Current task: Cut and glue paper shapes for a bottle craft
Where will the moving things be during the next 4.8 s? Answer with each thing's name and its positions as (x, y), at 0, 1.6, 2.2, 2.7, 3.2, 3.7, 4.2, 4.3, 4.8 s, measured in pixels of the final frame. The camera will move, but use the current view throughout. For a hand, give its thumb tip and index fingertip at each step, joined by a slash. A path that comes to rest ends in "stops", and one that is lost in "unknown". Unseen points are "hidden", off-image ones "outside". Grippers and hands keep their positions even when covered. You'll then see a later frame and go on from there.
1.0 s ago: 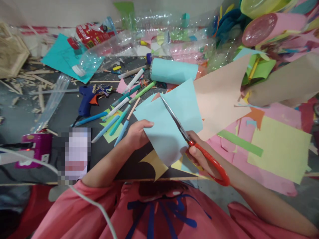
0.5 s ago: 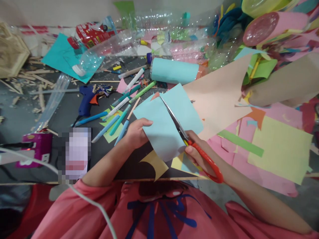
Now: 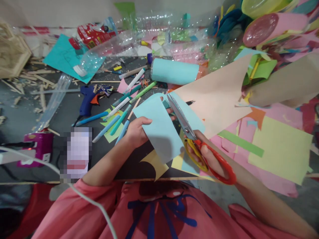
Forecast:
scissors with red and yellow handles: (195, 142) (204, 130) (207, 129) (207, 129) (207, 129) (206, 126) (217, 123) stops
light blue rectangular paper strip: (159, 129) (130, 93) (134, 103) (147, 110) (155, 110) (150, 107) (157, 110) (159, 108) (171, 98)
small light blue paper piece with curved edge: (150, 100) (150, 100) (156, 104) (174, 89) (159, 123) (153, 117) (160, 120) (162, 120) (170, 111)
left hand: (152, 121)/(165, 107) (111, 97)/(117, 98) (122, 94)/(124, 97) (137, 100)/(139, 100) (153, 106)/(152, 102) (150, 107)/(141, 96) (157, 112)/(150, 99) (159, 114)/(153, 100) (165, 116)/(160, 121)
right hand: (199, 145)/(188, 148) (205, 124)/(200, 126) (162, 102)/(163, 100) (180, 81)/(180, 75) (161, 115)/(165, 110) (177, 129)/(176, 127) (169, 110)/(169, 105) (161, 114)/(160, 113) (171, 104)/(169, 105)

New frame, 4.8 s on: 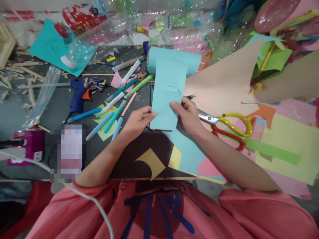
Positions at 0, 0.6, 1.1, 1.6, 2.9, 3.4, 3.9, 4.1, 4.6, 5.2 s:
light blue rectangular paper strip: (168, 94) (169, 93) (170, 93) (169, 93) (169, 93) (168, 96) (166, 101) (160, 113) (157, 115) (157, 113)
small light blue paper piece with curved edge: (165, 109) (165, 109) (166, 109) (165, 109) (166, 109) (165, 110) (164, 115) (159, 124) (157, 127) (161, 122)
black pen: (189, 98) (189, 98) (189, 98) (189, 98) (189, 98) (189, 98) (189, 98) (189, 98) (189, 98) (178, 101)
left hand: (161, 114)/(156, 119) (160, 116)/(158, 115) (161, 117)/(158, 115) (161, 116)/(158, 115) (160, 117)/(161, 116) (161, 116)/(160, 117) (156, 121)/(153, 105) (150, 130)/(144, 106) (148, 134)/(155, 128) (156, 133)/(162, 123)
right hand: (169, 100)/(167, 101) (170, 101)/(167, 102) (170, 102)/(167, 103) (170, 101)/(166, 103) (170, 101)/(166, 103) (170, 100)/(166, 102) (168, 105)/(169, 109) (163, 117)/(168, 122) (161, 121)/(163, 125) (179, 103)/(176, 107)

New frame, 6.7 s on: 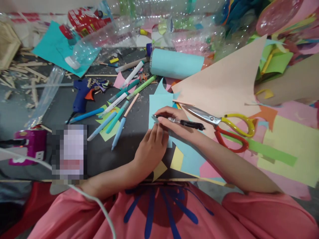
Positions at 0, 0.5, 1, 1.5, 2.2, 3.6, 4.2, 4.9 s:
black pen: (179, 122) (174, 121) (174, 122) (174, 120) (176, 120) (186, 115) (188, 114) (191, 109)
left hand: (162, 139)/(164, 130) (162, 142)/(164, 130) (162, 143)/(165, 131) (162, 143)/(164, 130) (163, 142)/(164, 130) (162, 136)/(163, 124) (162, 135)/(165, 123) (163, 135)/(165, 122)
right hand: (157, 118)/(155, 118) (154, 122)/(155, 126) (154, 123)/(155, 129) (155, 121)/(155, 127) (156, 117)/(157, 124) (165, 109)/(167, 118) (165, 110)/(167, 118) (168, 106)/(172, 111)

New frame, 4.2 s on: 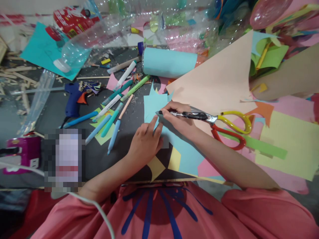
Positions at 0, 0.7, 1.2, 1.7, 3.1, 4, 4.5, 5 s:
black pen: (182, 115) (186, 109) (191, 107) (194, 106) (192, 104) (191, 101) (192, 102) (178, 113)
right hand: (161, 110)/(162, 118) (163, 106)/(167, 112) (167, 103)/(174, 113) (170, 103)/(178, 113) (171, 105)/(181, 112) (171, 106)/(182, 112) (171, 106)/(182, 114) (167, 103)/(161, 96)

